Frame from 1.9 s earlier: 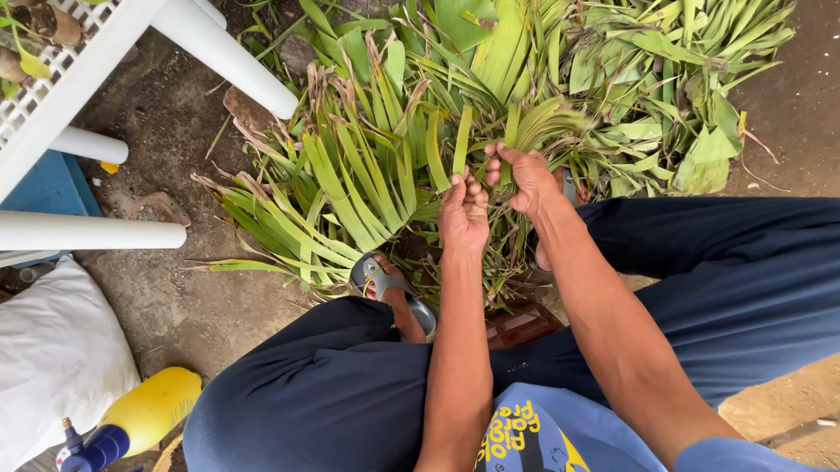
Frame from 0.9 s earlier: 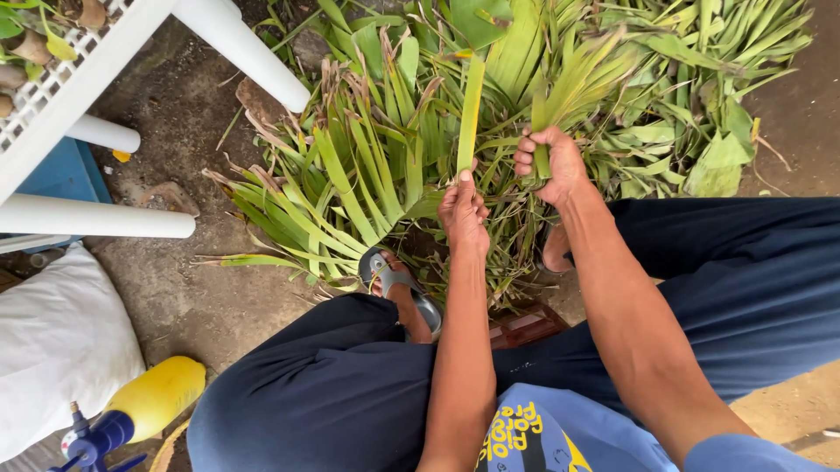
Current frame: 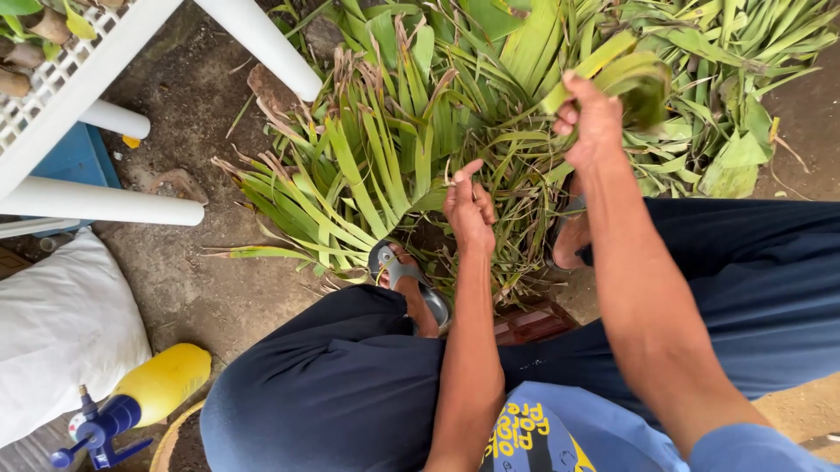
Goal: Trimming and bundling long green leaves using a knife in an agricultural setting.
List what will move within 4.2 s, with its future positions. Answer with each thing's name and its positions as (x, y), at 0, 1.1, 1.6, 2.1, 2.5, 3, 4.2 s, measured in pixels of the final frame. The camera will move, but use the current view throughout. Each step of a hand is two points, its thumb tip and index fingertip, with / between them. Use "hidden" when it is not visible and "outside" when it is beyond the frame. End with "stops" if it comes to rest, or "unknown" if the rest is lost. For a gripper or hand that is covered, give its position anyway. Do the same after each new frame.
bundle of long green leaf strips: (610, 72) (524, 127) (538, 125) (552, 113) (570, 115) (481, 174) (462, 66)
left hand: (459, 175)/(478, 162) (447, 201)/(456, 191) (471, 202)/(481, 198) (474, 195)/(465, 204) (483, 175)/(503, 193) (483, 192)/(494, 208) (481, 84)/(488, 111)
right hand: (562, 83)/(562, 87) (497, 164)/(505, 171) (525, 127)/(514, 150) (530, 126)/(534, 156) (556, 128)/(558, 158) (483, 189)/(494, 217) outside

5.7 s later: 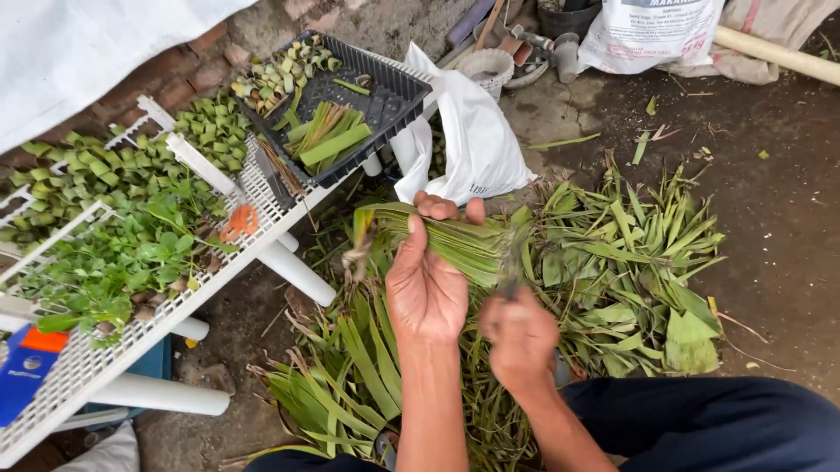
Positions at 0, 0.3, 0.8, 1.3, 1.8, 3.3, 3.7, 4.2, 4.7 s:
bundle of long green leaf strips: (440, 239) (426, 247) (385, 258) (365, 271) (372, 273) (372, 276) (374, 271) (361, 279) (351, 283)
black-handled knife: (512, 273) (510, 297) (511, 251) (507, 256) (482, 282) (431, 289) (477, 315) (440, 281) (469, 293)
left hand: (412, 225)/(416, 201) (400, 227)/(404, 212) (372, 240)/(378, 227) (376, 261)/(374, 243) (367, 258)/(369, 244) (375, 262)/(382, 245) (376, 260)/(385, 245) (373, 266)/(373, 249) (363, 266)/(365, 252)
right hand: (528, 318)/(494, 333) (531, 316)/(505, 335) (418, 301)/(465, 281) (427, 280)/(469, 294) (487, 306)/(460, 316) (459, 329)/(442, 335) (471, 319)/(458, 311) (406, 297)/(449, 254) (472, 291)/(456, 271)

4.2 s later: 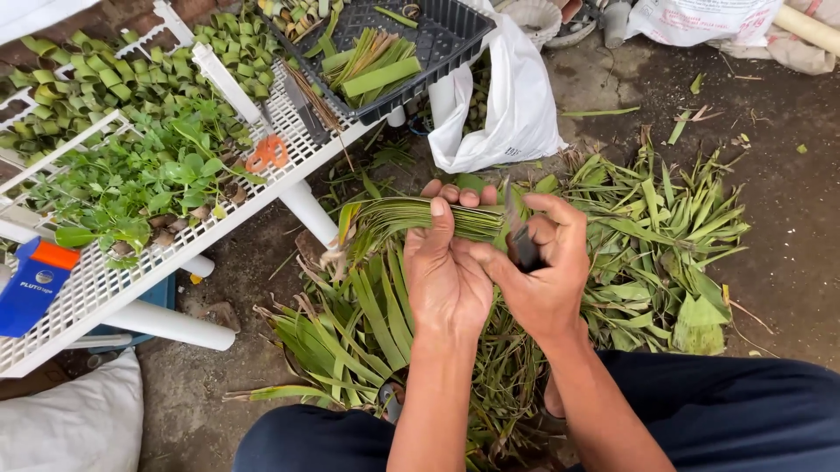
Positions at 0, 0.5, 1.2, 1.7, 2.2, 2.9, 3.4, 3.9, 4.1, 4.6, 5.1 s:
bundle of long green leaf strips: (427, 218) (413, 221) (429, 226) (427, 224) (407, 207) (426, 219) stops
black-handled knife: (517, 229) (548, 247) (537, 267) (527, 242) (536, 205) (544, 206) (524, 252) (498, 234) (495, 233) (503, 232) (500, 226)
left hand: (443, 205)/(443, 186) (429, 204)/(432, 189) (434, 207)/(443, 194) (438, 208)/(449, 199) (461, 218)/(454, 179) (436, 216)/(432, 180) (422, 212)/(433, 180) (426, 214)/(444, 184) (424, 214)/(441, 185) (427, 209)/(439, 181) (427, 206)/(437, 191)
right hand: (476, 243)/(531, 201) (555, 245)/(533, 222) (533, 265)/(503, 261) (539, 259)/(511, 255) (522, 227)/(486, 234) (565, 227)/(501, 219) (534, 267)/(510, 259) (514, 260)/(497, 252) (515, 258)/(495, 252) (527, 262)/(505, 252) (517, 260)/(510, 260)

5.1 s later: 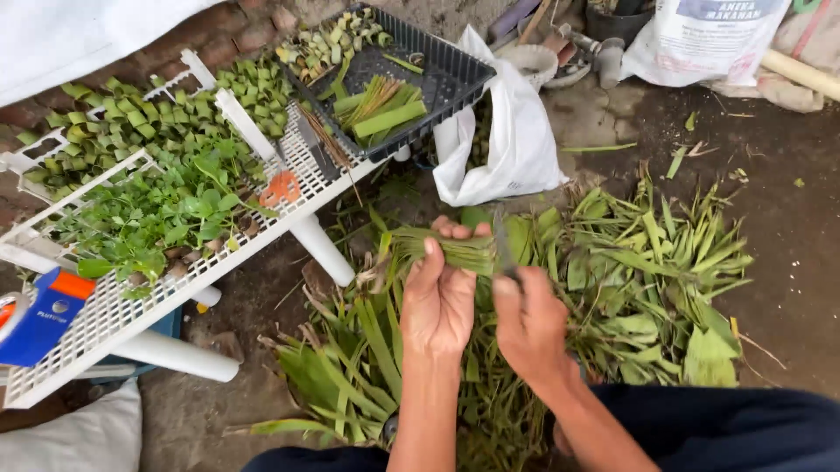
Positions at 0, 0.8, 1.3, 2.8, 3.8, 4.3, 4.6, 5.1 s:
bundle of long green leaf strips: (440, 249) (416, 232) (426, 260) (486, 235) (514, 234) (472, 249) (494, 241) (462, 251)
black-handled knife: (505, 256) (555, 269) (505, 284) (549, 237) (543, 246) (563, 247) (516, 249) (524, 265)
left hand: (435, 237)/(445, 223) (454, 245)/(458, 225) (479, 268)/(474, 258) (499, 293)/(490, 280) (495, 303)/(481, 290) (461, 281)/(463, 277) (470, 291)/(476, 282) (447, 287)/(457, 285)
right hand: (524, 288)/(516, 288) (509, 302)/(532, 255) (496, 301)/(506, 279) (496, 271)/(528, 279) (479, 259)/(509, 268) (554, 259)/(533, 281) (479, 265)/(515, 245) (541, 275)/(516, 275)

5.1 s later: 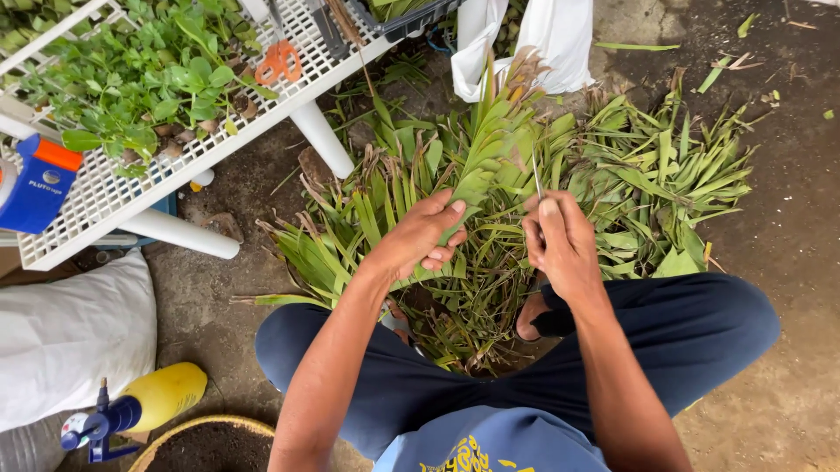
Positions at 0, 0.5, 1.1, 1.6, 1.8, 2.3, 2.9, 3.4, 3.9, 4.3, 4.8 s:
bundle of long green leaf strips: (479, 170) (494, 181) (505, 171) (497, 149) (493, 144) (490, 153) (460, 240) (469, 246) (469, 250) (469, 251) (465, 244)
black-handled knife: (539, 193) (517, 224) (505, 206) (494, 185) (489, 182) (491, 183) (493, 204) (494, 206) (492, 208) (492, 207) (487, 202)
left hand: (460, 207)/(467, 203) (471, 212)/(478, 202) (476, 206)/(485, 202) (469, 193)/(479, 183) (465, 190)/(477, 178) (468, 191)/(479, 189) (472, 215)/(464, 210) (497, 223)/(485, 218) (502, 225)/(494, 219) (496, 226)/(491, 221) (491, 221)/(483, 216)
right hand: (554, 205)/(528, 201) (532, 223)/(492, 205) (519, 208)/(499, 208) (507, 185)/(485, 179) (502, 185)/(478, 172) (502, 187)/(477, 181) (511, 220)/(480, 178) (520, 220)/(485, 182) (528, 217)/(482, 180) (527, 217)/(483, 175) (518, 217)/(477, 178)

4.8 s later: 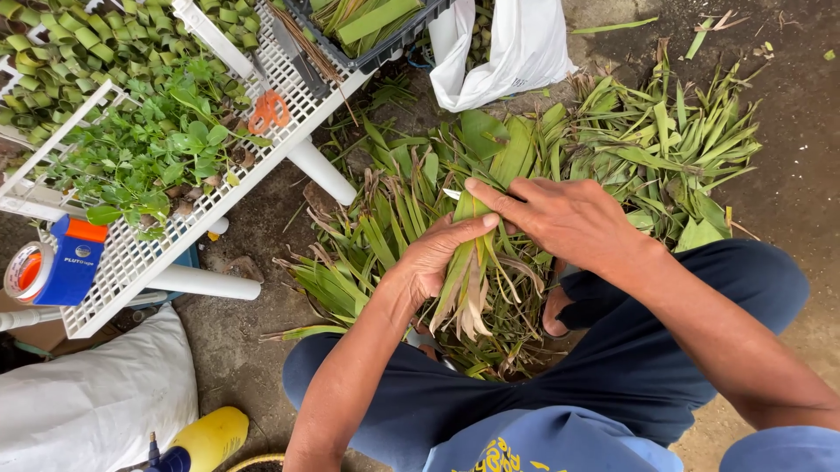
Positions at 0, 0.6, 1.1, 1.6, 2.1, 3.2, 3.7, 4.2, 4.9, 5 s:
bundle of long green leaf strips: (470, 249) (473, 274) (486, 284) (499, 314) (499, 324) (516, 279) (529, 252) (525, 238) (548, 225) (542, 225)
black-handled knife: (483, 205) (502, 222) (516, 242) (546, 267) (554, 280) (570, 220) (557, 243) (551, 233) (586, 226) (578, 227)
left hand: (492, 223)/(485, 219) (503, 263)/(502, 243) (510, 291)/(505, 277) (524, 315)/(526, 302) (524, 332)/(506, 293) (532, 276)/(527, 270) (545, 242)/(540, 243) (550, 215)/(540, 207) (482, 198)/(485, 190) (484, 195)/(481, 186)
right hand: (516, 214)/(468, 184) (517, 236)/(510, 233) (530, 253)/(530, 260) (556, 277)/(564, 286) (566, 291)/(566, 299) (573, 238)/(560, 247) (551, 263)/(533, 263) (514, 265)/(521, 255) (535, 256)/(540, 240) (527, 261)/(531, 250)

